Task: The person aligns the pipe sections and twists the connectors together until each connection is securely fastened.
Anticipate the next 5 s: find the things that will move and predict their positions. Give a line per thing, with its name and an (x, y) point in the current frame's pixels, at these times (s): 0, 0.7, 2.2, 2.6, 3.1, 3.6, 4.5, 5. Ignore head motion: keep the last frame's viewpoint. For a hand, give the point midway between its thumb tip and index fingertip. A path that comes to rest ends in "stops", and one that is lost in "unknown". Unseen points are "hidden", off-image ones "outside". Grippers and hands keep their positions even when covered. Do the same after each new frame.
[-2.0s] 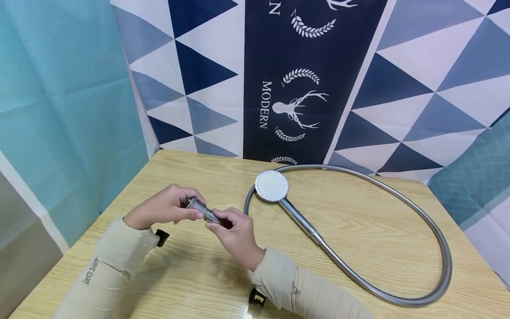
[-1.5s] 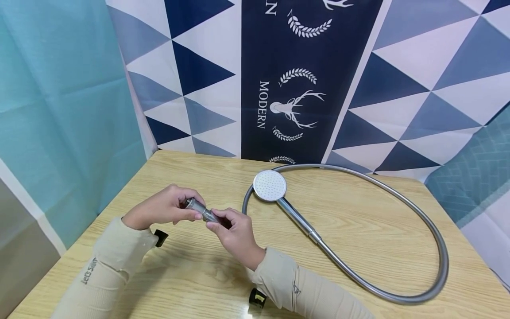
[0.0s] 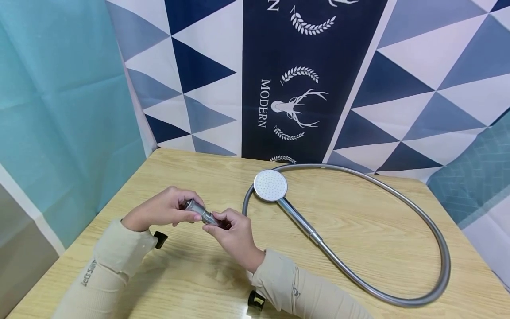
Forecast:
left hand: (210, 216) (212, 216) (219, 217) (219, 217) (219, 217) (218, 218) (217, 216) (221, 217)

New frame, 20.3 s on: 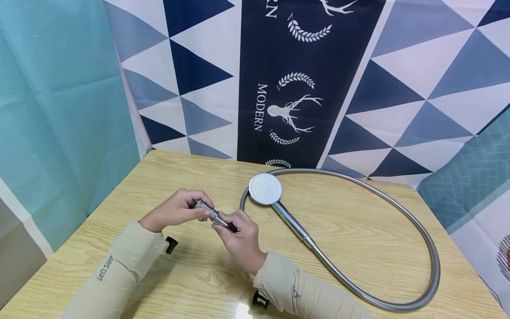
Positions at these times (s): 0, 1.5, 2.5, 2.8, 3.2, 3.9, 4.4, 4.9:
chrome angle valve fitting: (202, 206) (203, 207) (206, 207) (207, 206) (208, 205) (211, 202) stops

